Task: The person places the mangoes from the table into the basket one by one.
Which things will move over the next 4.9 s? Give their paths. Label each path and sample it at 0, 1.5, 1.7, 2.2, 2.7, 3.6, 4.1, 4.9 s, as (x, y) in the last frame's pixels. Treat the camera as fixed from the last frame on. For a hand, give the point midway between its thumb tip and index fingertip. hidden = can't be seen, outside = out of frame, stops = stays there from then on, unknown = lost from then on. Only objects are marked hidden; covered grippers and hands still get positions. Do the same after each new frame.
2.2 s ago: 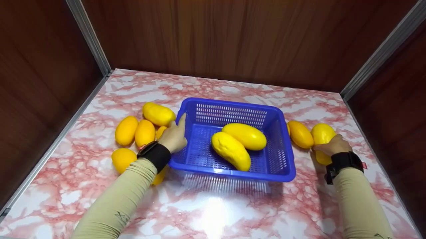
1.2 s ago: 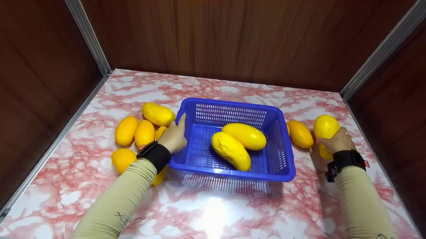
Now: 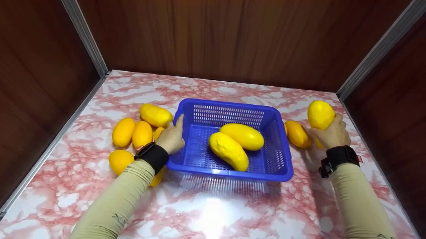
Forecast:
large yellow mango: (322, 121) (306, 110) (303, 108) (294, 102) (273, 105) (247, 121) (236, 139) (233, 146)
right hand: (325, 119) (313, 108) (310, 106) (301, 101) (279, 103) (254, 119) (242, 135) (239, 143)

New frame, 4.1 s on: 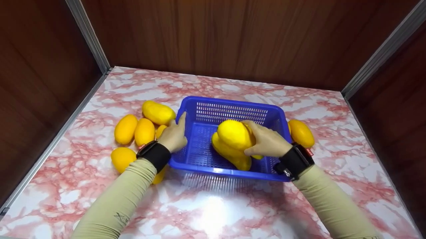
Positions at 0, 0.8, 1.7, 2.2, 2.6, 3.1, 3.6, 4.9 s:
large yellow mango: (239, 138) (236, 145) (220, 147) (232, 143) (237, 145) (238, 144) (238, 146) (241, 151)
wrinkled yellow mango: (230, 153) (225, 154) (214, 152) (208, 147) stops
right hand: (246, 134) (243, 142) (227, 145) (237, 141) (243, 142) (244, 141) (245, 143) (245, 147)

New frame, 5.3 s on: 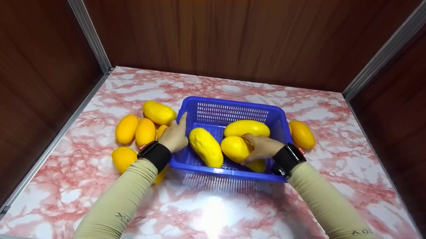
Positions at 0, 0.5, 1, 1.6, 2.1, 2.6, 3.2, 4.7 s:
right hand: (244, 147) (244, 146) (251, 136) (262, 125) (271, 120) (281, 115) (291, 115) (303, 126)

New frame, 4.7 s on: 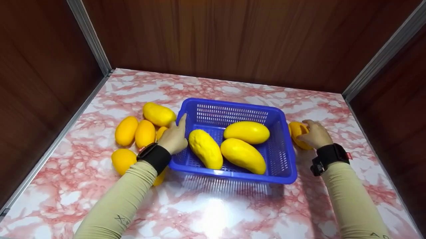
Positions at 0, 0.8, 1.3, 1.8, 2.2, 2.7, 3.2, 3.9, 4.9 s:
small orange mango: (302, 135) (301, 135) (300, 134) (299, 133) (299, 133) (298, 133) (299, 133) (299, 130) (298, 122)
right hand: (303, 127) (304, 129) (302, 131) (303, 132) (303, 132) (302, 132) (303, 132) (307, 129) (311, 119)

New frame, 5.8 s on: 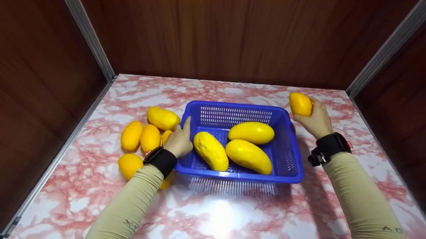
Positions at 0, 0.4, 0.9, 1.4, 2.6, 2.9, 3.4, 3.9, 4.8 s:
small orange mango: (302, 106) (294, 102) (285, 98) (272, 96) (231, 117) (227, 120) (224, 124) (222, 126) (223, 134)
smooth yellow mango: (251, 133) (251, 133) (251, 133) (251, 133) (251, 133) (251, 133) (251, 133) (251, 133) (261, 134)
right hand: (305, 104) (299, 102) (291, 98) (276, 96) (236, 116) (233, 119) (229, 123) (227, 126) (228, 133)

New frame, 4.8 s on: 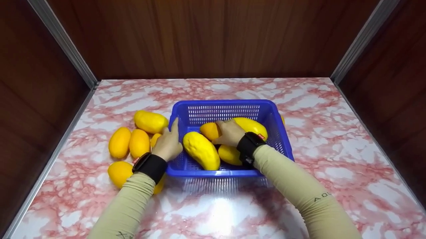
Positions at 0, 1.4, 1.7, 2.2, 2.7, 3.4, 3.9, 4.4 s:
right hand: (218, 131) (233, 114) (246, 104) (273, 94) (284, 99) (281, 111) (281, 116) (280, 117)

